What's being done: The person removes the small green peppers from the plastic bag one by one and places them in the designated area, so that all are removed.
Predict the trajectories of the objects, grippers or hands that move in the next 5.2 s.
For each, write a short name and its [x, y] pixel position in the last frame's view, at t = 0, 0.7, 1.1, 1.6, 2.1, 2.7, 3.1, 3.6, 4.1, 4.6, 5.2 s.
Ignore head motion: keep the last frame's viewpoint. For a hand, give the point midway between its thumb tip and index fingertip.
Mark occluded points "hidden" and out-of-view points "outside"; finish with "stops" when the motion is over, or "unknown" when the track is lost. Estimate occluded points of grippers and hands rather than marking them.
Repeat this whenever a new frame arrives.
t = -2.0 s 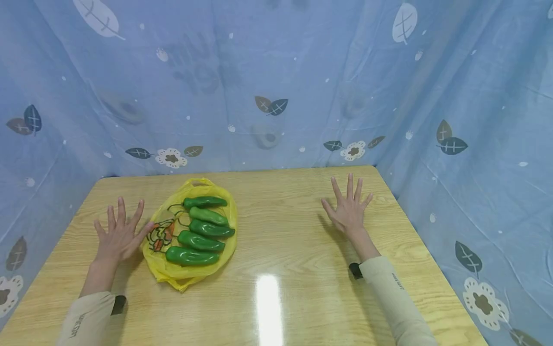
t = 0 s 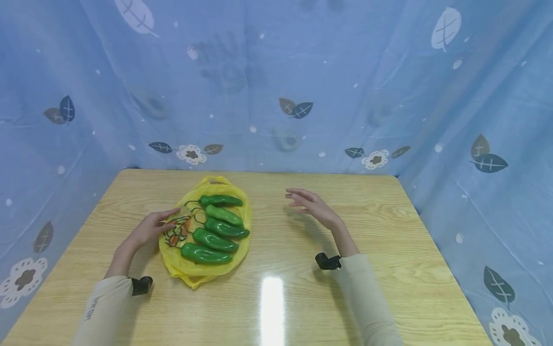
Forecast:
right hand: [291, 193] [280, 192] [268, 193] [253, 196] [243, 197] [236, 200] [231, 203] [229, 201] [228, 203] [228, 202] [235, 199]

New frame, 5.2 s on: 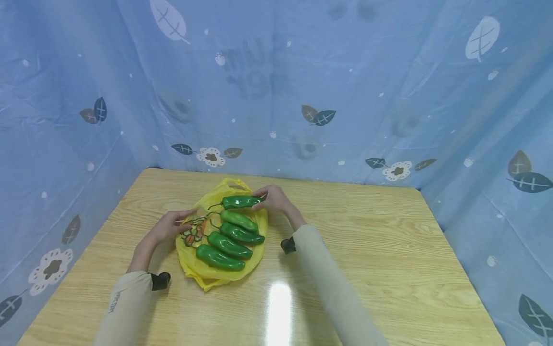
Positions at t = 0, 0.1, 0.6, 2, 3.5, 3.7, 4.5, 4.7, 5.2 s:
dark green pepper: [243, 202] [245, 201] [247, 196] [270, 192] [297, 217] [302, 226] [307, 256] [309, 262] [309, 273]
right hand: [252, 203] [254, 203] [258, 199] [281, 196] [309, 221] [313, 230] [319, 261] [321, 267] [321, 278]

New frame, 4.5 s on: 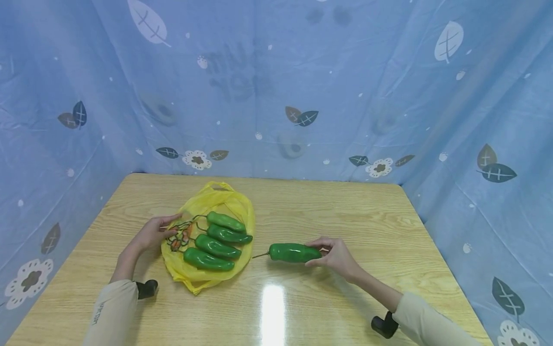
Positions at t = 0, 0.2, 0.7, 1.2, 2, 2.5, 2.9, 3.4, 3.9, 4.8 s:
dark green pepper: [295, 253] [296, 259] [296, 270] stops
right hand: [307, 257] [308, 263] [309, 274] [308, 276] [309, 274] [311, 266] [318, 249] [315, 240] [303, 234] [267, 227]

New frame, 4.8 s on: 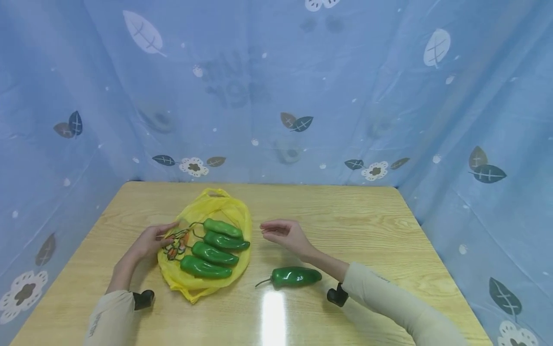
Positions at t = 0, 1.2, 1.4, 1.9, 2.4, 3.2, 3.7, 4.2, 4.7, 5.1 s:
right hand: [264, 232] [226, 216] [224, 217] [224, 218] [225, 218] [227, 229] [227, 232] [229, 228] [231, 222] [233, 219]

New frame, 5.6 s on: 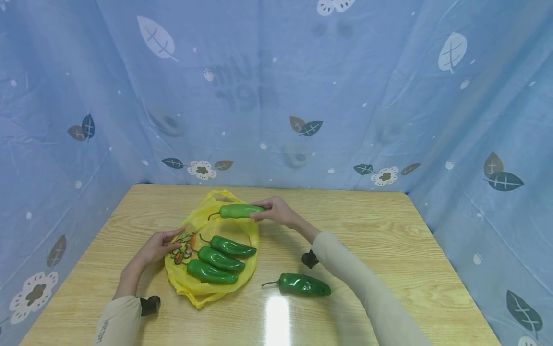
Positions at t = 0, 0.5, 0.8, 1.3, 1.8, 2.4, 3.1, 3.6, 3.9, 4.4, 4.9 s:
light green pepper: [242, 210] [256, 204] [265, 204] [279, 205] [290, 209] [300, 220] [300, 234] [302, 241] [305, 248] [305, 254] [304, 257]
right hand: [251, 211] [266, 206] [276, 206] [290, 207] [302, 211] [312, 221] [312, 236] [313, 242] [315, 248] [316, 254] [314, 257]

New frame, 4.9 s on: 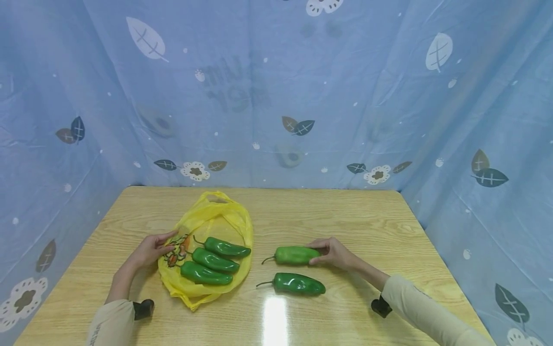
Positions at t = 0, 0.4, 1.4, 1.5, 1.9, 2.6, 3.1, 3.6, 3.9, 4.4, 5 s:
right hand: [308, 256] [308, 256] [299, 221] [294, 220] [270, 220] [238, 233] [228, 235] [233, 234] [235, 240] [237, 247] [234, 252]

